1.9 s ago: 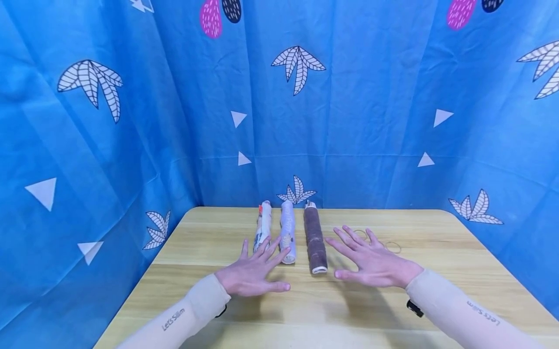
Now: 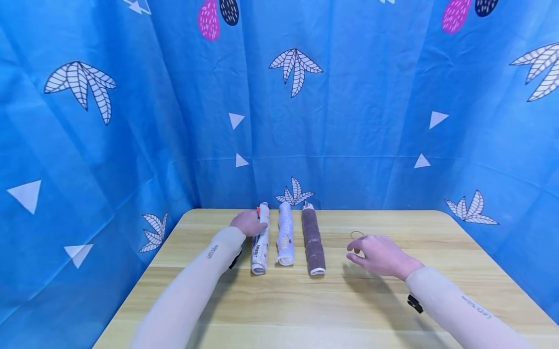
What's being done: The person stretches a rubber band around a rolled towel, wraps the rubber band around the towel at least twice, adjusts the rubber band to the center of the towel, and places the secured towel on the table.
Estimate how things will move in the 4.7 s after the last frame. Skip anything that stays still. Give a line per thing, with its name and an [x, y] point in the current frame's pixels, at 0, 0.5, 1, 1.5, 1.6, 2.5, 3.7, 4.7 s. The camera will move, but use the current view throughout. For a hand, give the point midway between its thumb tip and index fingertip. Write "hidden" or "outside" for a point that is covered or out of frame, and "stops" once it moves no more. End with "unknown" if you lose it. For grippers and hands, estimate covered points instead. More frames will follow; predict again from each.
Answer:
white patterned rolled towel: [260, 238] [262, 239] [260, 239] [259, 234] [259, 233] [280, 218] [291, 236] [297, 249]
left hand: [259, 225] [261, 221] [257, 222] [258, 214] [259, 212] [277, 217] [291, 232] [296, 244]

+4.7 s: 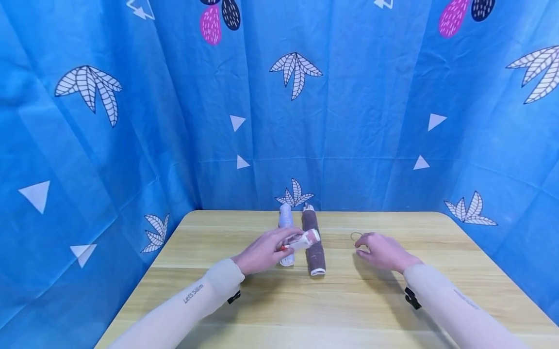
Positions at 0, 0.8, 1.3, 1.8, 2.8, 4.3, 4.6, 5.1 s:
white patterned rolled towel: [293, 244] [294, 251] [294, 252] [294, 251] [298, 254] stops
thin tan rubber band: [356, 237] [354, 237] [353, 237] [353, 239] [350, 250] [332, 244] [331, 248] [325, 246]
right hand: [354, 251] [354, 245] [355, 244] [353, 242] [348, 253] [326, 247] [322, 248] [319, 246]

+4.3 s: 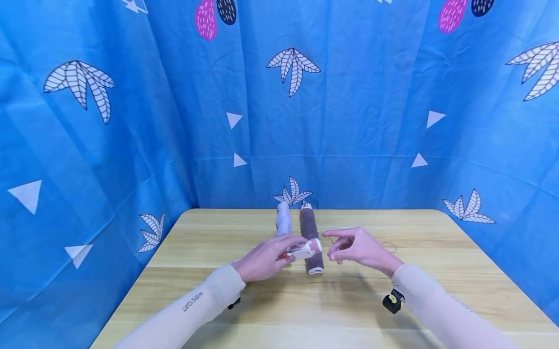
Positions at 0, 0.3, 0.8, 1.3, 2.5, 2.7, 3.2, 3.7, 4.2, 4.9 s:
white patterned rolled towel: [297, 253] [298, 251] [300, 251] [303, 255] [304, 256] [304, 256] [304, 255] [306, 246] [277, 258] [287, 285]
thin tan rubber band: [330, 243] [329, 247] [323, 245] [315, 245] [314, 252] [313, 252] [311, 251] [307, 244] [304, 238] [318, 249]
left hand: [298, 251] [298, 249] [301, 248] [304, 252] [302, 255] [303, 255] [304, 253] [305, 250] [289, 233] [302, 257]
right hand: [324, 246] [320, 248] [317, 245] [309, 246] [309, 252] [307, 251] [303, 249] [299, 246] [308, 251] [325, 230]

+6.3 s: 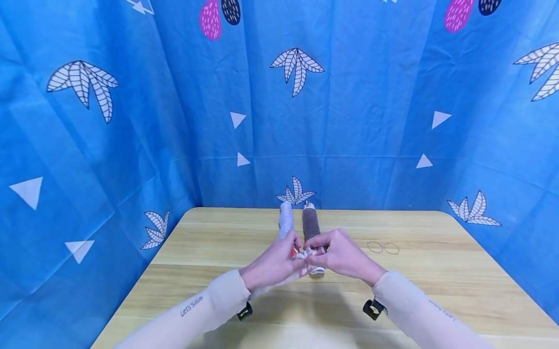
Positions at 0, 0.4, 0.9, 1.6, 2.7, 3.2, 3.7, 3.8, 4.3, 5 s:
white patterned rolled towel: [295, 269] [300, 264] [303, 260] [311, 263] [296, 267] [312, 262] [313, 263] [313, 263] [319, 259] [305, 267]
left hand: [302, 258] [302, 258] [305, 253] [309, 266] [306, 264] [313, 261] [312, 266] [310, 268] [306, 273] [312, 261]
right hand: [301, 258] [305, 261] [311, 250] [312, 253] [309, 255] [314, 249] [313, 253] [312, 253] [319, 247] [314, 253]

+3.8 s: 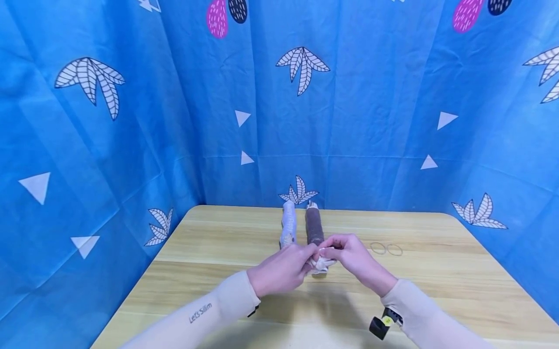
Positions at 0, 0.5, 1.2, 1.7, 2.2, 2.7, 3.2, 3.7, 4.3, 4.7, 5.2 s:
white patterned rolled towel: [317, 263] [323, 259] [309, 267] [317, 259] [317, 261] [317, 261] [319, 262] [324, 261] [311, 267] [307, 272] [320, 262]
left hand: [313, 268] [310, 273] [316, 261] [320, 259] [314, 268] [321, 263] [321, 267] [315, 270] [313, 260] [316, 263] [328, 265]

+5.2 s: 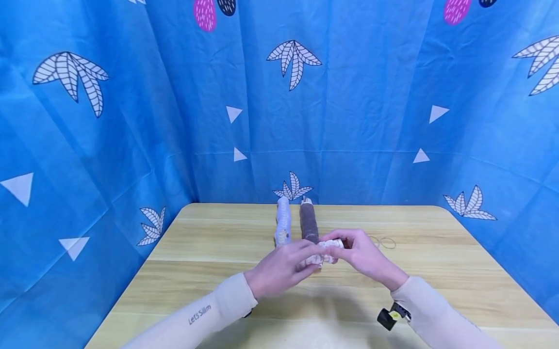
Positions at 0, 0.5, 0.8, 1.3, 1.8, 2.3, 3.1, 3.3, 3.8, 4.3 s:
left hand: [322, 261] [320, 261] [317, 265] [316, 261] [316, 261] [320, 261] [318, 263] [317, 263] [312, 269] [312, 264]

